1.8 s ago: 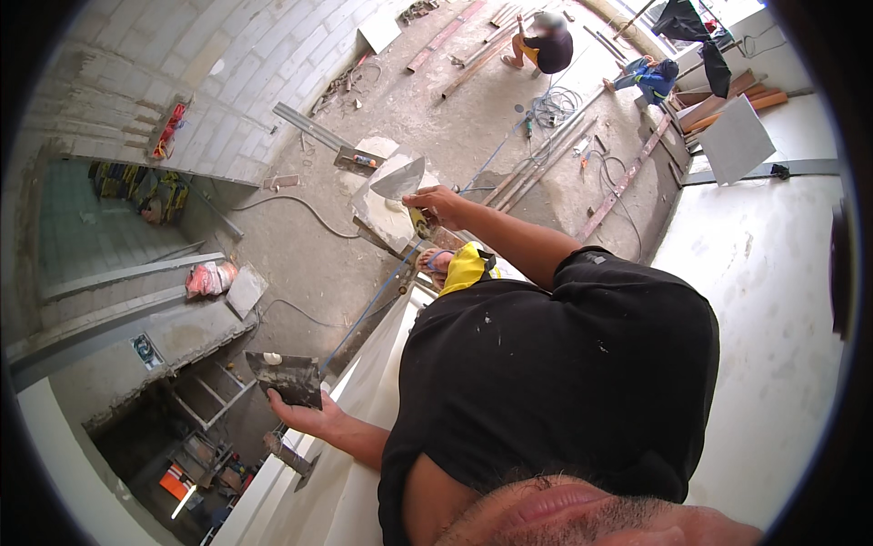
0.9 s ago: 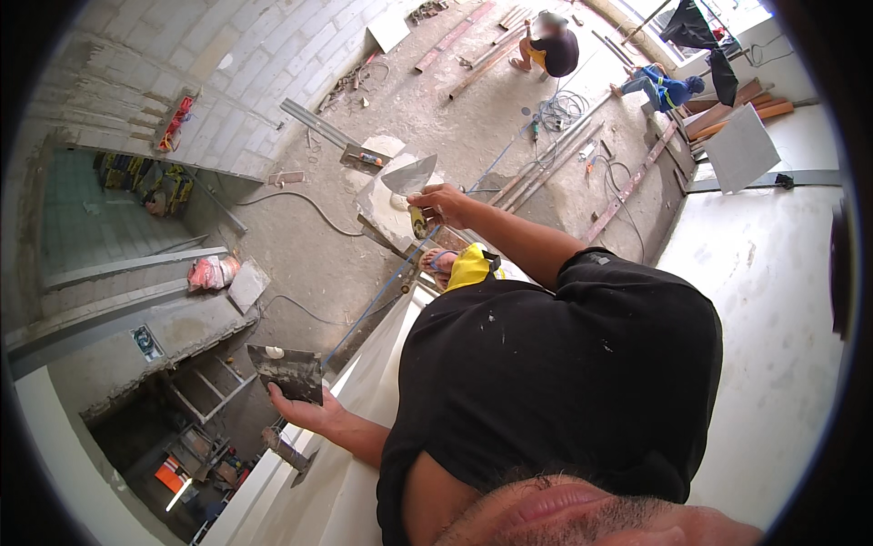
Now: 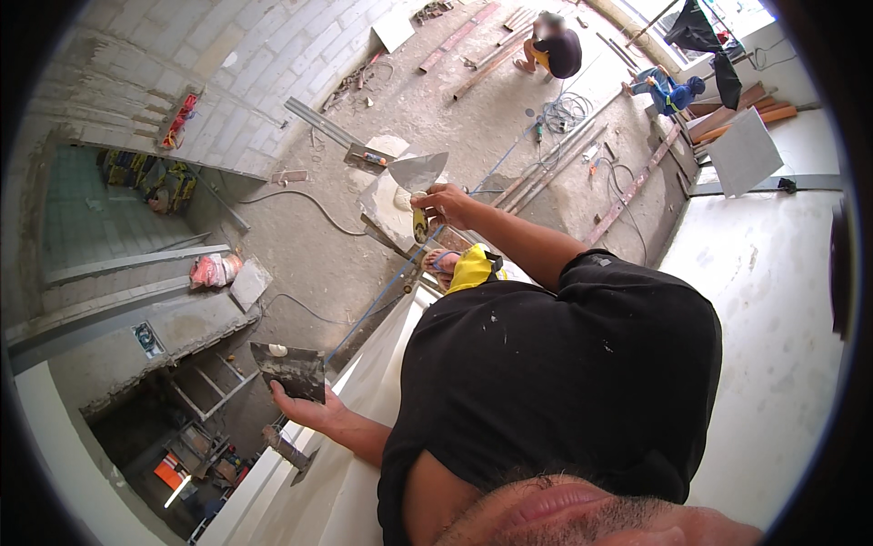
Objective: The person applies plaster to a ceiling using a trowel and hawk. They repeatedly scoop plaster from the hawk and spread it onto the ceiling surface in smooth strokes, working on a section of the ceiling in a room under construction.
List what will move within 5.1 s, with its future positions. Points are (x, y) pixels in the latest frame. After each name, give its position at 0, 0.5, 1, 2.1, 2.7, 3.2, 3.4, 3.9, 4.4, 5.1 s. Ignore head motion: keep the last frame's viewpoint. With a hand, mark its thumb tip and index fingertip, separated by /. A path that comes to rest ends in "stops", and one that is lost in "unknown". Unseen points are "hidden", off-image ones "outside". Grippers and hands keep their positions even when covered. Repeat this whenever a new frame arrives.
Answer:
wide putty knife with yellow-black handle: (419, 188) (328, 158) (54, 122) hidden hidden hidden hidden hidden hidden hidden
dark rectangular metal plaster plate (hawk): (291, 371) (301, 353) (311, 304) (299, 303) (300, 295) (300, 298) (300, 302) stops
left hand: (270, 384)/(272, 368) (278, 373)/(275, 361) (281, 329)/(282, 316) (272, 316)/(272, 309) (273, 311)/(272, 302) (273, 314)/(273, 307) (273, 318)/(272, 311) (273, 322)/(272, 314) stops
right hand: (411, 200)/(415, 201) (327, 191)/(328, 182) (77, 205)/(52, 199) unknown

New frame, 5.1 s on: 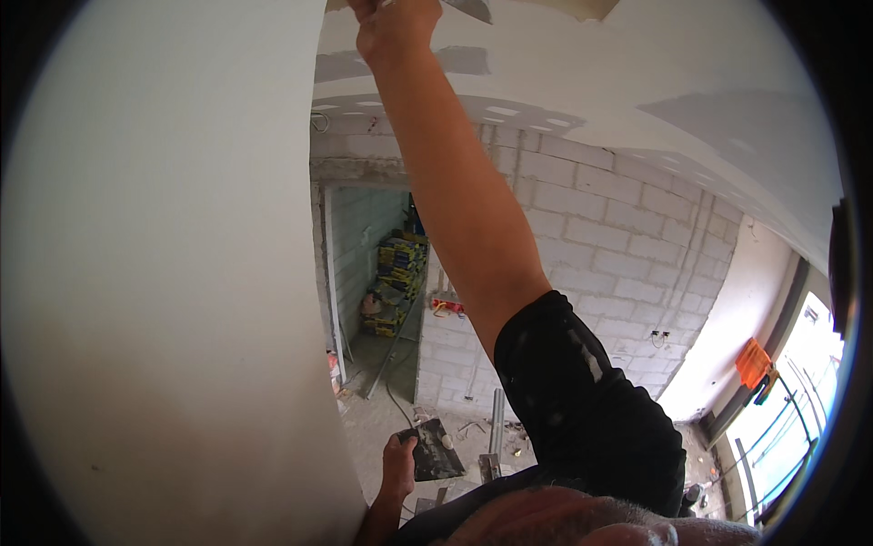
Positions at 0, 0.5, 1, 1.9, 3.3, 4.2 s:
wide putty knife with yellow-black handle: (460, 5) (492, 226) (489, 424) (537, 362) (517, 363) (457, 462)
left hand: (414, 437)/(415, 437) (412, 438)/(414, 435) (407, 444)/(413, 440) (401, 444)/(404, 436) (412, 458)/(405, 449) (427, 461)/(414, 459)
right hand: outside (502, 251)/(474, 254) (496, 427)/(488, 446) (536, 373)/(529, 378) (520, 386)/(515, 378) (486, 474)/(475, 461)

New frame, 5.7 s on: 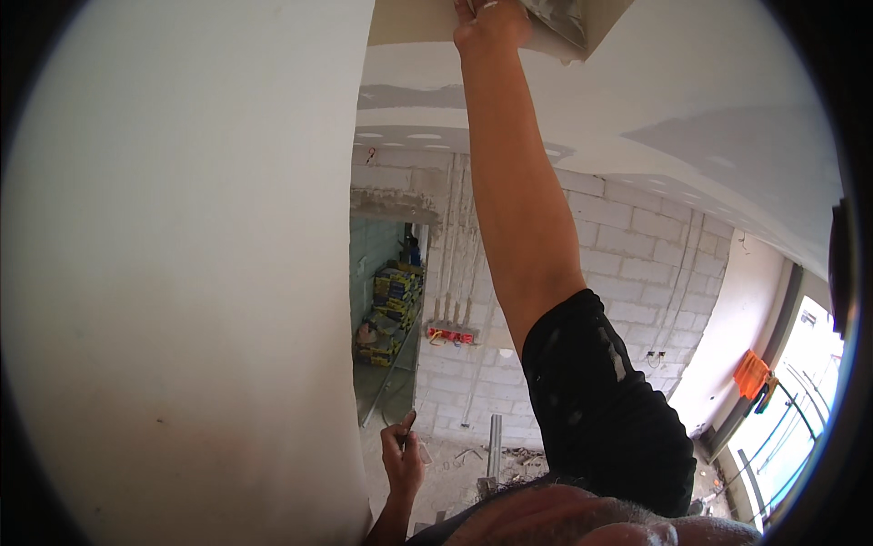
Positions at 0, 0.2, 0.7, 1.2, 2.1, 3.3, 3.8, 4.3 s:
wide putty knife with yellow-black handle: (548, 14) (546, 15) (553, 20) (554, 23) (549, 27) (556, 33) stops

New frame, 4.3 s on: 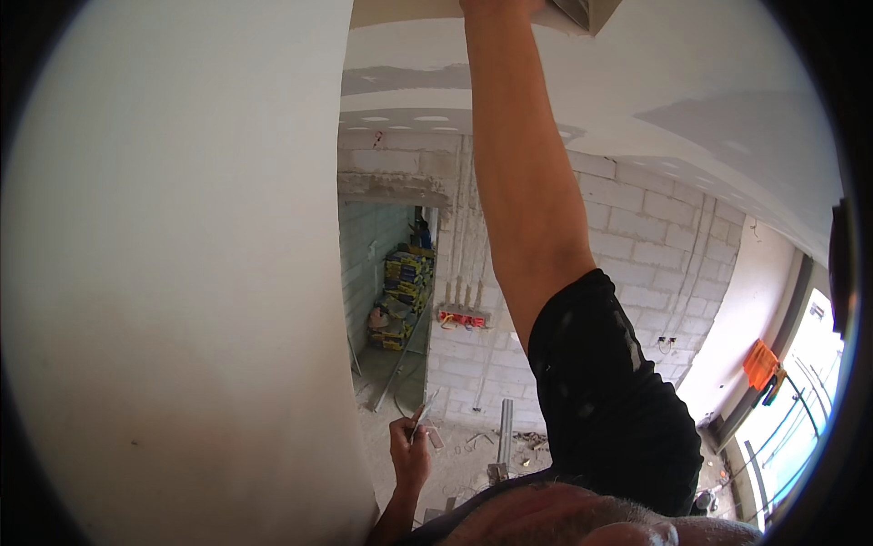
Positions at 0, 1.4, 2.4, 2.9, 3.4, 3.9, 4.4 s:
wide putty knife with yellow-black handle: (569, 10) (480, 4) (497, 1) (555, 8) (564, 11) (565, 15) (534, 10)

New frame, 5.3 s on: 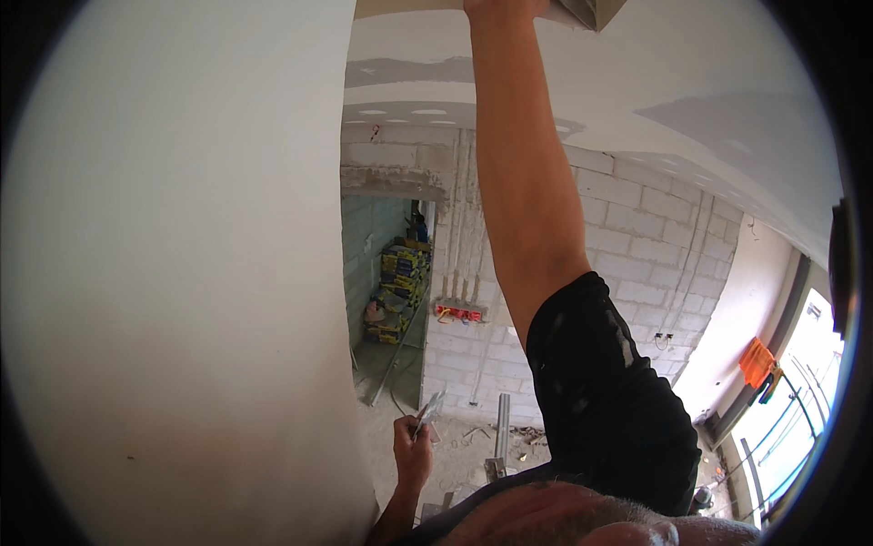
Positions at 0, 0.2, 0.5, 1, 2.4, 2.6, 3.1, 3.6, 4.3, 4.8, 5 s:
wide putty knife with yellow-black handle: (574, 10) (575, 9) (577, 8) (574, 10) (570, 10) (561, 8) (526, 5) (475, 5) (376, 44) (490, 343) (478, 403)
right hand: outside outside outside outside outside outside outside outside (320, 79)/(327, 89) (504, 331)/(496, 358) (488, 395)/(490, 420)

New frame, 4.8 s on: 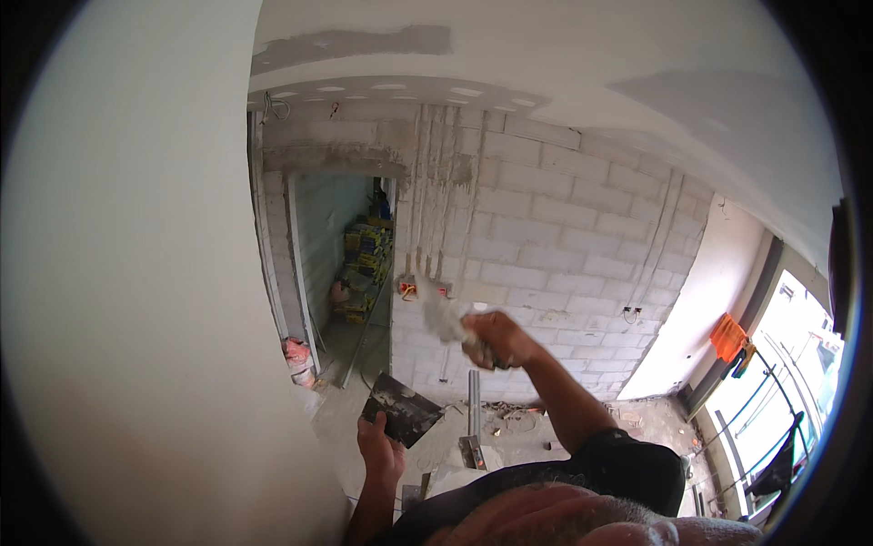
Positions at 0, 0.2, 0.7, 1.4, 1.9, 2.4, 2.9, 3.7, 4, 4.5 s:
wide putty knife with yellow-black handle: (452, 325) (443, 388) (454, 399) (433, 407) (462, 340) (506, 87) (495, 3) (510, 13) (516, 7) (507, 2)
dark rectangular metal plaster plate (hawk): (402, 411) (405, 410) (408, 414) (380, 386) (389, 397) (381, 394) (383, 394) stops
left hand: (382, 412)/(379, 403) (383, 411)/(387, 399) (384, 413)/(387, 397) (382, 408)/(364, 405) (383, 415)/(374, 418) stops
right hand: (466, 311)/(458, 340) (453, 379)/(457, 405) (468, 394)/(473, 411) (462, 426)/(450, 406) (472, 371)/(469, 337) (437, 97)/(411, 110) outside outside outside outside

